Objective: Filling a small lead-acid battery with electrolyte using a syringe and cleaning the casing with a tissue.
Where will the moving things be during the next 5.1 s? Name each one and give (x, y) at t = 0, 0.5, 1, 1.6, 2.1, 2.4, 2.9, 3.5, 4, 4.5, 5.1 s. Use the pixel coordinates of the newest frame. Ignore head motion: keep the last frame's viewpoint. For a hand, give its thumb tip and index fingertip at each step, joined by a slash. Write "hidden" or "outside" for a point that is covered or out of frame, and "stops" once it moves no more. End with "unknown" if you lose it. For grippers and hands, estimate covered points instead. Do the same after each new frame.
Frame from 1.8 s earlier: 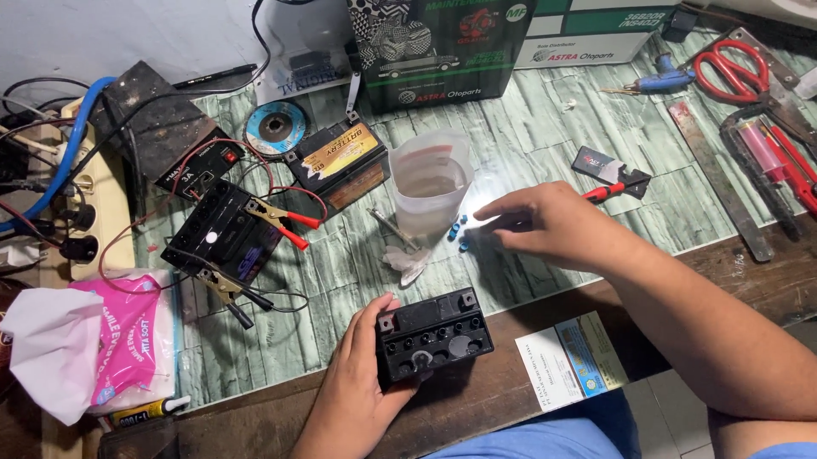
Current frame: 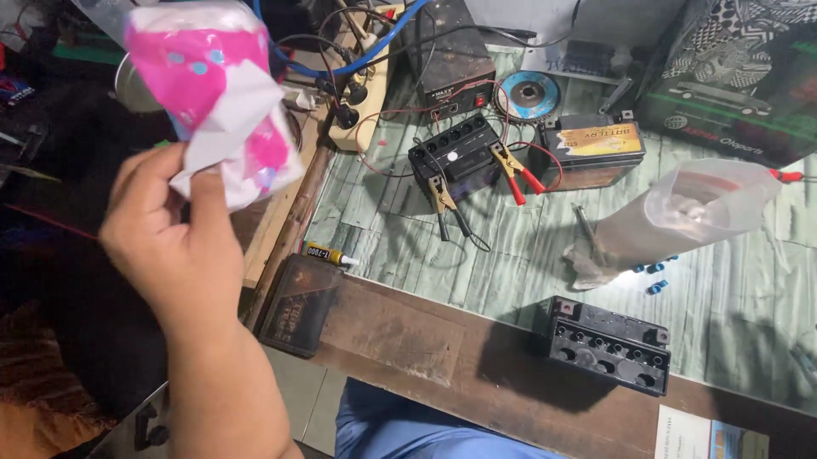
pink tissue pack: (214, 102) (316, 187) (329, 185) stops
white tissue sheet: (230, 134) (264, 165) (316, 197) (489, 311) outside outside outside outside outside outside (752, 367)
left hand: (208, 163)/(210, 147) (238, 165)/(247, 158) (284, 187)/(285, 190) (466, 392)/(491, 369) (563, 424)/(578, 429) (499, 353)/(502, 337) (501, 334)/(507, 324) (511, 331)/(518, 326) (513, 331)/(520, 323) (515, 328)/(521, 320) (561, 393)/(532, 282)

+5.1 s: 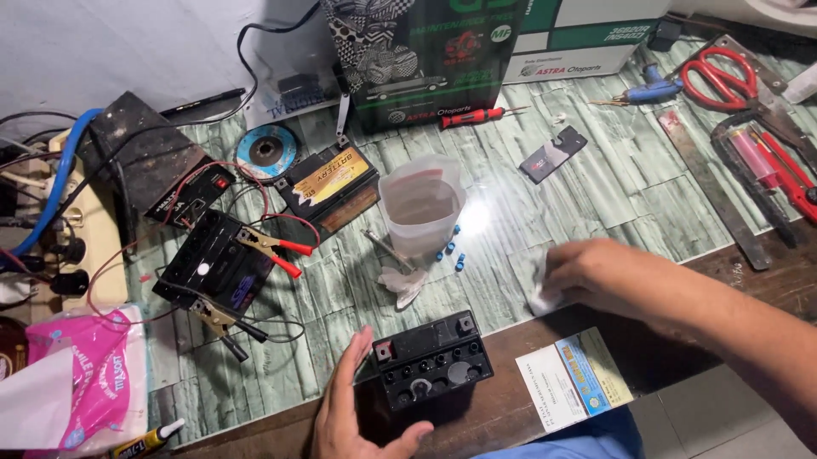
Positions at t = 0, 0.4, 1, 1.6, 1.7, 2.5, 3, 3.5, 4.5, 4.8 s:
white tissue sheet: (544, 293) (521, 326) (510, 322) (598, 190) (621, 172) (675, 214) (671, 220) stops
thin plastic syringe: (650, 289) (650, 289) (650, 289) (650, 289) (650, 289) (650, 289) (646, 279) (623, 268) (625, 287) (643, 353)
translucent plastic jug: (421, 208) (421, 208) (421, 208) (421, 208) (421, 208) (421, 208) (421, 208) (421, 208) (433, 236) (433, 237)
left hand: (430, 421)/(357, 333) (412, 403)/(365, 332) (408, 400)/(374, 334) (405, 400)/(372, 331) (406, 399)/(374, 331) (408, 401)/(375, 334) (413, 425)/(376, 331) (346, 264)/(357, 228) (430, 270)/(409, 204) (432, 280)/(402, 208)
right hand: (552, 292)/(542, 296) (532, 337)/(518, 334) (534, 337)/(513, 327) (601, 221)/(591, 206) (627, 198)/(616, 186) (693, 222)/(673, 219) (664, 299)/(664, 281) (634, 274)/(633, 264) (649, 318)/(644, 292) (686, 338)/(667, 316)

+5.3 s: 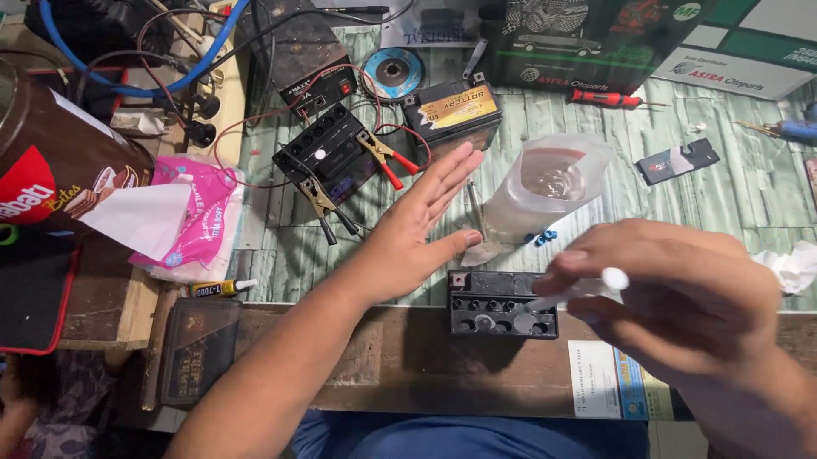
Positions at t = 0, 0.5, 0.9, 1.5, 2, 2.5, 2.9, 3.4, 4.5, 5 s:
thin plastic syringe: (574, 292) (451, 251) (457, 263) (452, 288) (447, 298) (446, 294) (450, 293) (454, 295) (448, 303) (440, 307)
left hand: (479, 239)/(472, 145) (454, 271)/(464, 250) (472, 297)/(463, 260) (471, 309)/(471, 277) (467, 309)/(472, 292) (464, 308)/(464, 294) (466, 308)/(463, 297) (466, 309)/(470, 298) (459, 303)/(468, 292) (457, 302)/(469, 292)
right hand: (578, 304)/(565, 264) (479, 295)/(486, 264) (479, 297)/(482, 269) (482, 301)/(474, 287) (479, 308)/(468, 295) (481, 305)/(467, 293) (477, 307)/(482, 286) (481, 305)/(501, 278) (489, 302)/(489, 285) (490, 321)/(481, 294)

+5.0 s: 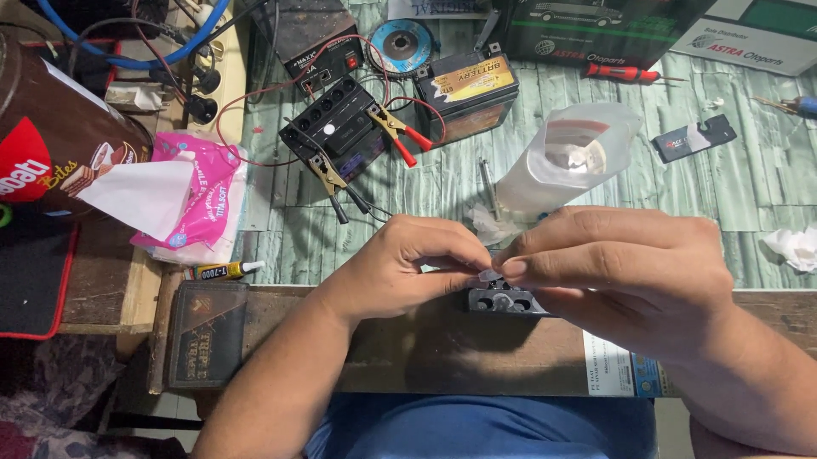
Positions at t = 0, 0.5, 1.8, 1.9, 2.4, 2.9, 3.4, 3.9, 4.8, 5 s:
thin plastic syringe: (490, 275) (487, 273) (495, 265) (496, 264) (503, 264) stops
right hand: (527, 295)/(517, 268) (514, 288)/(504, 268) (519, 262)/(518, 257) (522, 260)/(521, 255) (529, 262)/(531, 252) (539, 259)/(541, 244) (541, 255)/(543, 245) (536, 251)/(536, 247) (539, 254)/(538, 248) (543, 249)/(545, 248)

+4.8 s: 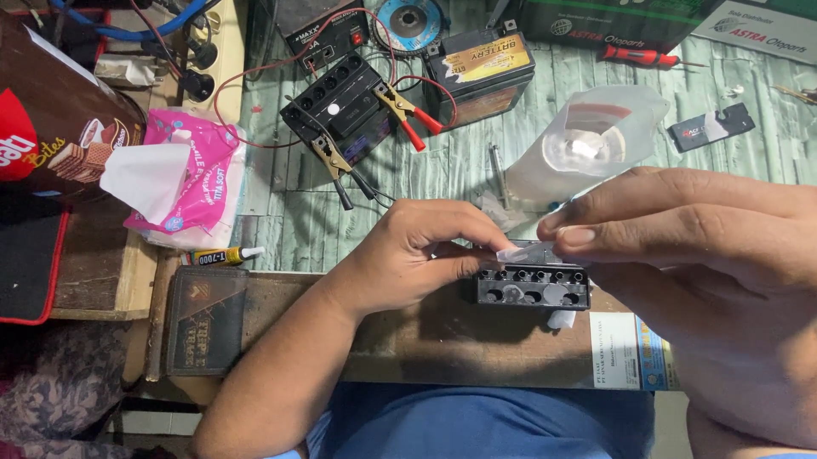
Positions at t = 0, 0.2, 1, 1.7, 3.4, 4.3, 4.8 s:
thin plastic syringe: (525, 254) (528, 254) (505, 242) outside (764, 60) hidden hidden
left hand: (494, 267)/(511, 250) (493, 266)/(510, 249) (486, 254)/(486, 233) (395, 173)/(414, 177) (440, 176)/(464, 198) (446, 180)/(469, 196) (446, 183)/(467, 200)
right hand: (566, 246)/(565, 240) (571, 241)/(574, 240) (501, 261)/(527, 195) (747, 172)/outside (741, 65)/outside unknown

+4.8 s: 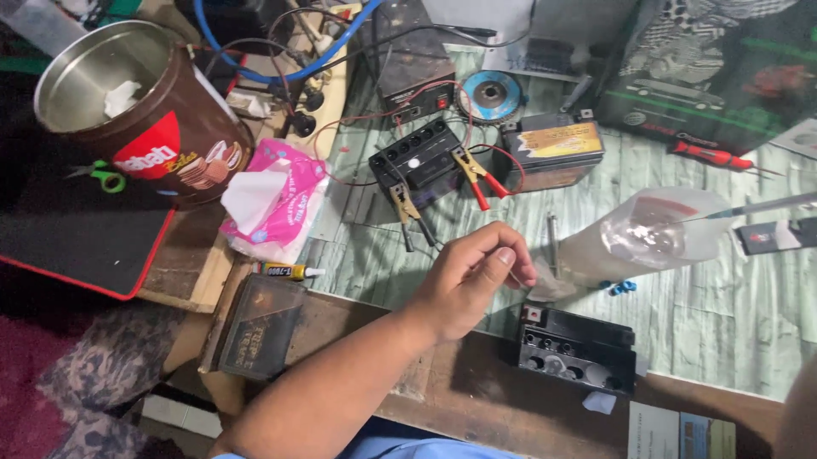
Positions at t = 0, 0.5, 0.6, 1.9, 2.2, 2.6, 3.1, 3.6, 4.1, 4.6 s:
thin plastic syringe: hidden hidden (700, 328) (578, 324) (559, 320) (558, 319) (565, 320) (569, 319) (575, 318) (579, 317)
left hand: (513, 248)/(529, 267) (519, 252)/(529, 267) (519, 251)/(528, 264) (547, 318)/(557, 299) (552, 335)/(558, 307) (558, 334)/(565, 322) (553, 335)/(566, 322) stops

